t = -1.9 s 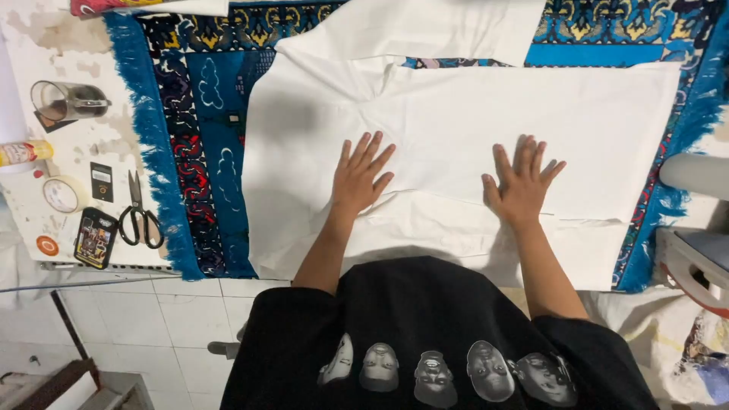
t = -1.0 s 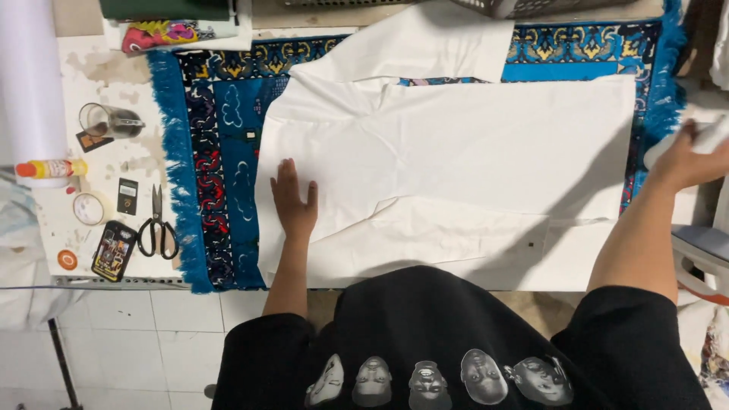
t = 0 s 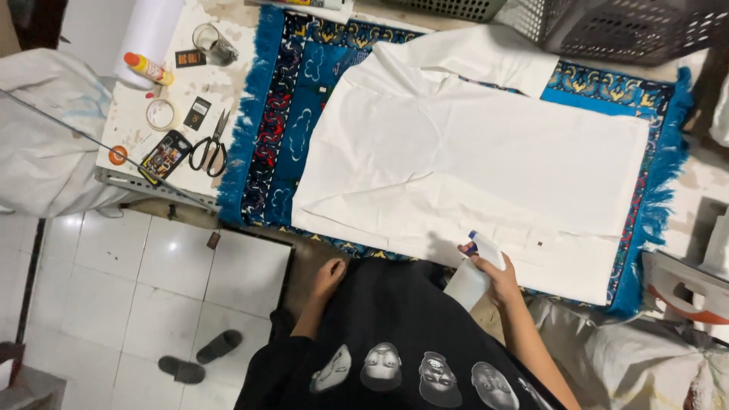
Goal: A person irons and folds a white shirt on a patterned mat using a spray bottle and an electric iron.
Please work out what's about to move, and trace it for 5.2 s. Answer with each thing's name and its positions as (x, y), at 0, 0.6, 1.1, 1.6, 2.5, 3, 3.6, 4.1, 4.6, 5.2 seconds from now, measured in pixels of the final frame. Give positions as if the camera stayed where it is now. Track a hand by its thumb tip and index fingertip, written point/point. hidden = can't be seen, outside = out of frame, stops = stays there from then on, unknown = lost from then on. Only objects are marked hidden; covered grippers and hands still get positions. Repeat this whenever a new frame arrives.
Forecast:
white spray bottle: (474, 273) (461, 244) (409, 221) (475, 240) (599, 260) (566, 254) (702, 188) (722, 186) stops
left hand: (347, 261)/(346, 259) (310, 268)/(308, 271) (282, 277)/(286, 267) (285, 254)/(282, 257) (383, 276)/(371, 279) (380, 278)/(372, 282) (368, 275)/(363, 274) (484, 167)/(484, 160) (624, 146)/(624, 118) (670, 130)/(682, 132)
right hand: (454, 252)/(470, 246) (456, 226)/(459, 217) (402, 206)/(402, 199) (479, 220)/(479, 215) (612, 240)/(618, 234) (568, 233)/(570, 228) (712, 185)/outside (698, 190)/outside (589, 256)/(624, 246) (638, 172)/(644, 160)

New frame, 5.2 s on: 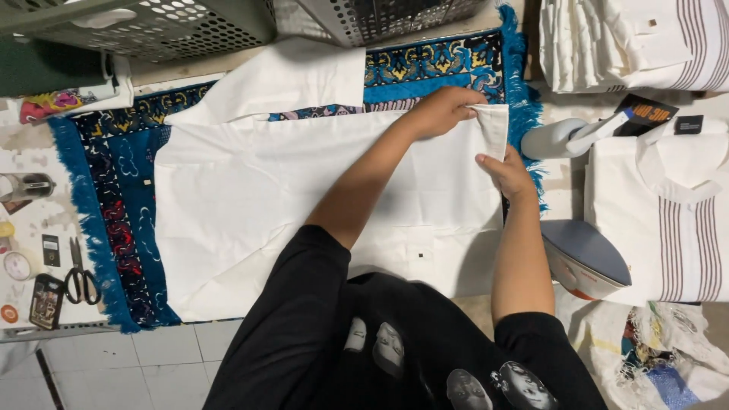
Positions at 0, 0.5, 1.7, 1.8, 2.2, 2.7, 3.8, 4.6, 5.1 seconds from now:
electric iron with orange handle: (584, 260) (584, 260) (584, 260) (584, 260) (590, 256) (495, 222) (431, 189) (433, 172) (375, 214)
left hand: (475, 112)/(491, 107) (474, 97)/(485, 90) (335, 180)/(329, 156) (333, 231)/(325, 207) (304, 295)/(285, 274) (300, 304)/(283, 283) (326, 294)/(318, 272) (330, 293)/(323, 269) (331, 293)/(324, 269)
right hand: (473, 158)/(481, 137) (485, 189)/(495, 188) (481, 241)/(488, 237) (515, 286)/(529, 284) (565, 268)/(600, 271) (494, 235)/(506, 221) (438, 190)/(426, 176) (434, 178)/(434, 163) (378, 223)/(375, 213)

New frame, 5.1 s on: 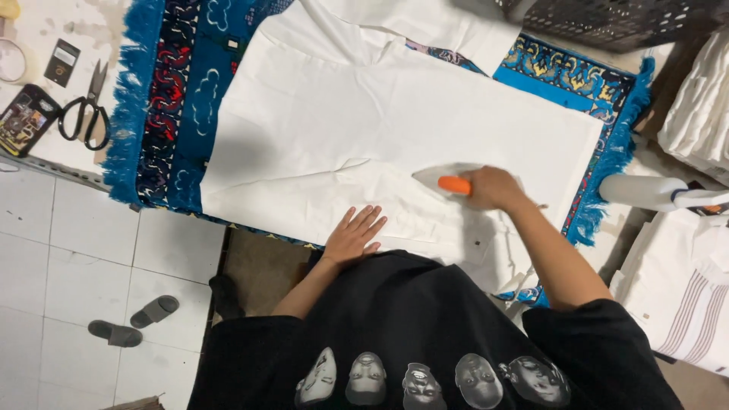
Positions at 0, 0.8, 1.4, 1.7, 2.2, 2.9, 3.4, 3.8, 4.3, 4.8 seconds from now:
electric iron with orange handle: (459, 186) (444, 185) (409, 176) (408, 135) (370, 163) (330, 151) (295, 95) (273, 71) (392, 157) (391, 130)
left hand: (382, 242)/(388, 216) (356, 235)/(360, 210) (354, 235)/(353, 207) (356, 242)/(350, 207) (356, 240)/(351, 205) (357, 241)/(352, 206) (359, 241)/(351, 207) (357, 238)/(354, 206) (357, 242)/(352, 207) (353, 248)/(353, 208)
right hand: (473, 194)/(467, 184) (454, 192)/(451, 183) (420, 191)/(425, 182) (424, 138)/(430, 127) (393, 173)/(396, 164) (354, 157)/(358, 146) (312, 99)/(322, 93) (292, 72)/(302, 67) (414, 168)/(424, 162) (406, 130)/(414, 123)

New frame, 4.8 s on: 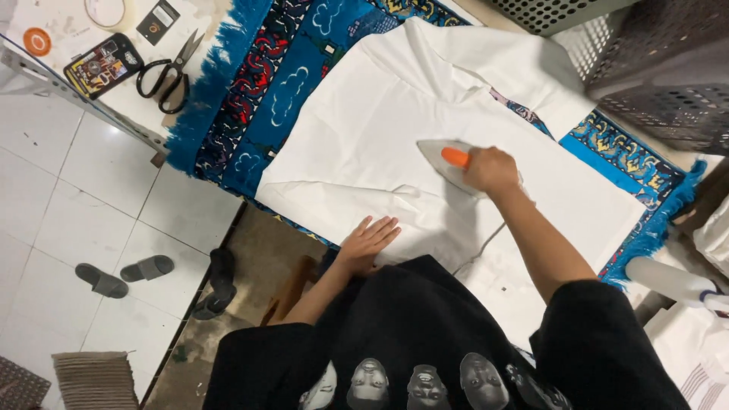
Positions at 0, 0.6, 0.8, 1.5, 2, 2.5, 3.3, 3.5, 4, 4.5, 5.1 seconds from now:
electric iron with orange handle: (458, 165) (551, 172) (598, 227) (533, 217) (450, 195) (389, 86) (565, 185) (600, 226) (586, 298) (641, 338) (622, 357)
left hand: (389, 263)/(402, 228) (387, 245)/(403, 227) (399, 260)/(403, 227) (397, 265)/(402, 227) (398, 260)/(402, 225) (397, 255)/(401, 224) (392, 251)/(399, 222) (394, 251)/(401, 224) (393, 252)/(398, 222) (401, 256)/(411, 227) (427, 281)/(445, 260)
right hand: (468, 167)/(475, 161) (556, 174)/(572, 174) (599, 228)/(614, 233) (542, 221)/(548, 217) (458, 208)/(463, 202) (404, 92)/(403, 89) (565, 175)/(587, 185) (603, 225)/(611, 235) (584, 306)/(589, 301) (641, 348)/(648, 352) (600, 354)/(617, 373)

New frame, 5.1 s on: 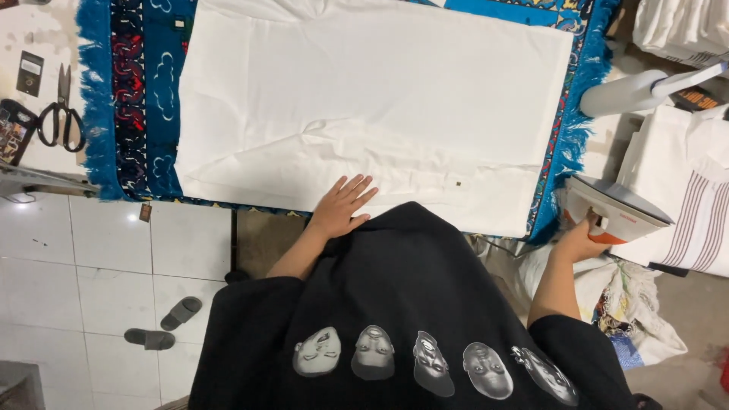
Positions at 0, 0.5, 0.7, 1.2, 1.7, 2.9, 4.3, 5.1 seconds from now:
plain white shirt: (370, 112) (370, 112) (370, 112) (370, 112) (370, 112) (370, 112) (362, 163) (369, 161)
left hand: (371, 216)/(378, 187) (342, 168)/(336, 142) (295, 105)/(275, 75) outside outside (209, 166)/(213, 161) (211, 142)/(213, 134) (204, 104)/(198, 106)
right hand: (590, 220)/(618, 233) (568, 235)/(583, 245) (497, 212)/(508, 210) (513, 72)/(516, 43) (539, 64)/(548, 52) (523, 197)/(520, 192) (476, 204)/(496, 180) (477, 150)/(498, 132)

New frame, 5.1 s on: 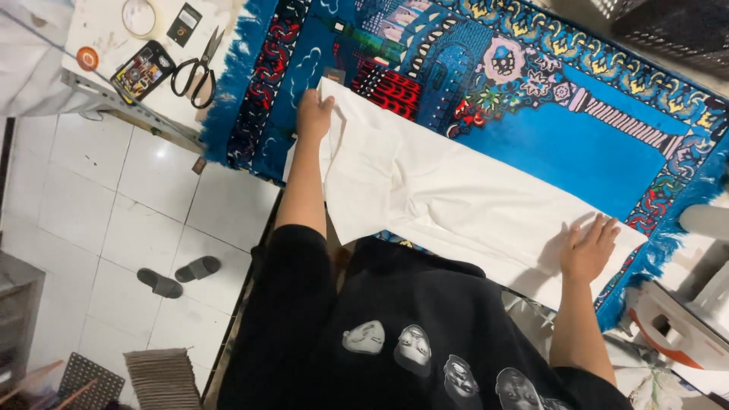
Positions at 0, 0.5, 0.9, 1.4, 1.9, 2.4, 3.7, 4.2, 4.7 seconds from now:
white spray bottle: (706, 222) (706, 222) (706, 222) (706, 222) (706, 222) (706, 222) (713, 213) (508, 285) (420, 234)
left hand: (331, 100)/(321, 99) (329, 60)/(332, 76) (329, 62)/(317, 68) (421, 141)/(425, 116) (366, 92)/(350, 68) (380, 90)/(361, 63) (348, 229)/(331, 210) (333, 174)/(320, 155) (320, 155)/(300, 133)
right hand: (578, 226)/(602, 215) (600, 208)/(610, 205) (615, 198)/(623, 216) (479, 191)/(488, 170) (592, 218)/(628, 213) (596, 217)/(633, 212) outside (522, 262)/(536, 257) (413, 218)/(413, 212)

